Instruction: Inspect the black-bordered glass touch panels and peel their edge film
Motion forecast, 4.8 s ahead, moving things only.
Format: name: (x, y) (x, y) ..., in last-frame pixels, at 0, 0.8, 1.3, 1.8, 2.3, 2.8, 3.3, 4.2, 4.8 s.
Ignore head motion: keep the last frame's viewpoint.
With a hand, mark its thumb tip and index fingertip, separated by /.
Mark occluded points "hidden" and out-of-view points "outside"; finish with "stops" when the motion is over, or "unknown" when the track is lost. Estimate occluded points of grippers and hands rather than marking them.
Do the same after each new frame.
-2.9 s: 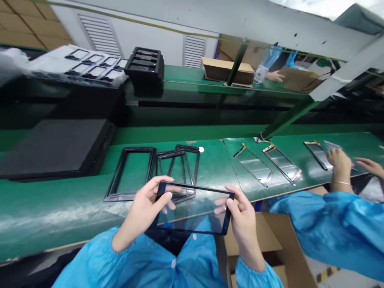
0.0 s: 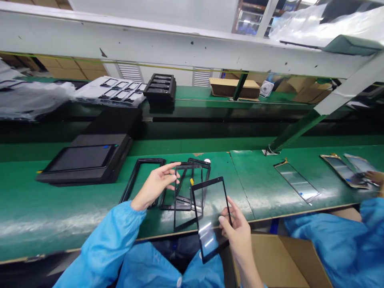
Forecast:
black-bordered glass touch panel: (212, 218) (203, 216) (202, 215) (201, 228) (205, 239) (197, 215) (199, 217) (196, 228) (204, 234)
black plastic bezel frame: (189, 198) (196, 214) (201, 213) (202, 228) (205, 239) (197, 215) (199, 218) (196, 229) (204, 235)
left hand: (179, 175)/(181, 164) (185, 193)/(187, 177) (186, 191)/(187, 177) (187, 207)/(190, 193) (195, 218)/(201, 198) (181, 199)/(176, 185) (180, 198)/(176, 183) (193, 201)/(197, 191) (199, 219)/(207, 200)
right hand: (220, 215)/(227, 198) (214, 218)/(224, 198) (213, 218)/(222, 199) (226, 200)/(224, 190) (209, 206)/(207, 199) (236, 201)/(228, 210) (232, 207)/(229, 202) (228, 202)/(215, 204) (211, 209)/(206, 209)

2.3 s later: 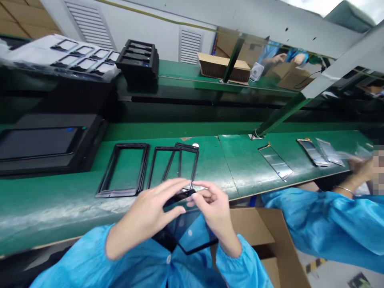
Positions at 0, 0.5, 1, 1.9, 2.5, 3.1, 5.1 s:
black-bordered glass touch panel: (191, 223) (183, 202) (185, 205) (183, 215) (187, 220) (189, 209) (55, 113)
black-bordered glass touch panel: (275, 162) (275, 162) (275, 162) (275, 162) (275, 162) (275, 162) (238, 196)
black plastic bezel frame: (191, 223) (183, 202) (185, 205) (183, 215) (187, 220) (189, 209) (55, 114)
left hand: (181, 203)/(188, 183) (165, 185)/(160, 172) (164, 185)/(160, 169) (179, 187)/(184, 176) (185, 204)/(194, 184) (182, 189)/(188, 180) (160, 147)/(159, 145)
right hand: (195, 190)/(194, 183) (223, 183)/(215, 192) (219, 189)/(215, 184) (215, 185)/(202, 188) (197, 193)/(193, 193) (217, 190)/(215, 188) (250, 202)/(253, 193)

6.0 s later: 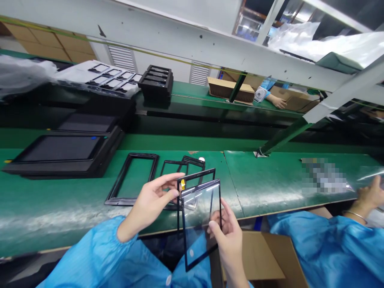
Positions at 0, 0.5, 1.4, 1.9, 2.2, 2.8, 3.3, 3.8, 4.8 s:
black-bordered glass touch panel: (202, 224) (204, 219) (203, 216) (202, 219) (203, 229) (196, 212) (203, 211) (196, 222) (203, 228)
black plastic bezel frame: (196, 204) (197, 211) (201, 216) (199, 222) (196, 234) (190, 216) (193, 216) (193, 229) (190, 236)
left hand: (183, 189)/(185, 175) (186, 195)/(188, 180) (187, 194)/(188, 178) (188, 199)/(188, 186) (184, 206)/(186, 193) (178, 196)/(180, 180) (176, 197)/(170, 181) (195, 204)/(196, 205) (189, 204)/(191, 193)
right hand: (212, 218)/(220, 200) (212, 216)/(221, 198) (212, 216)/(221, 198) (225, 207)/(229, 190) (221, 202)/(219, 196) (222, 205)/(214, 214) (235, 200)/(225, 209) (225, 212)/(222, 208) (225, 203)/(213, 209)

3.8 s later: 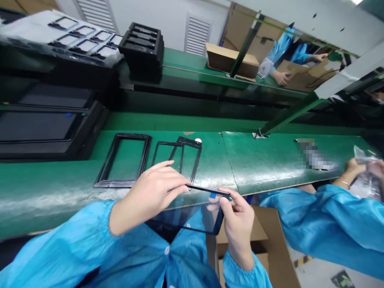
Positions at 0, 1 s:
left hand: (188, 187)/(190, 187) (182, 187)/(185, 175)
right hand: (220, 194)/(216, 189) (220, 185)/(207, 191)

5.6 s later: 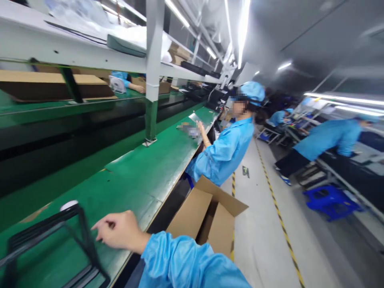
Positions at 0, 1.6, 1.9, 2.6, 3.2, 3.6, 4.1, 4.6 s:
black-bordered glass touch panel: (197, 122) (197, 122) (197, 122) (197, 122) (157, 209) (127, 258) outside outside

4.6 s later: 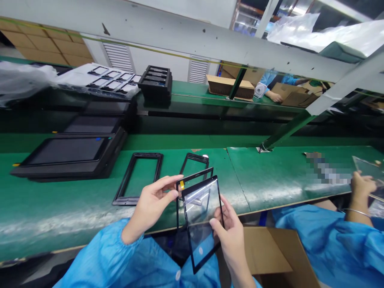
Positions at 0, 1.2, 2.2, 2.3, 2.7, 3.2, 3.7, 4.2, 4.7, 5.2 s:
black-bordered glass touch panel: (203, 224) (201, 215) (196, 232) (195, 222) (194, 223) (197, 228) (192, 228) (193, 234) (198, 215) (199, 227)
black plastic bezel frame: (196, 208) (200, 213) (198, 230) (197, 221) (197, 221) (200, 226) (196, 226) (199, 232) (201, 214) (202, 225)
left hand: (181, 189)/(183, 177) (186, 192)/(185, 176) (191, 210)/(198, 196) (185, 201)/(186, 190) (180, 200)/(174, 188) (194, 204)/(201, 200) (202, 203)/(208, 198) (193, 203)/(194, 192) (184, 196)/(179, 185) (191, 204)/(197, 191)
right hand: (211, 217)/(218, 197) (211, 215)/(219, 196) (215, 205)/(206, 209) (226, 203)/(216, 212) (235, 201)/(228, 215) (228, 211)/(225, 207) (226, 205)/(214, 198) (229, 200)/(217, 213) (240, 201)/(226, 195) (228, 209)/(225, 208)

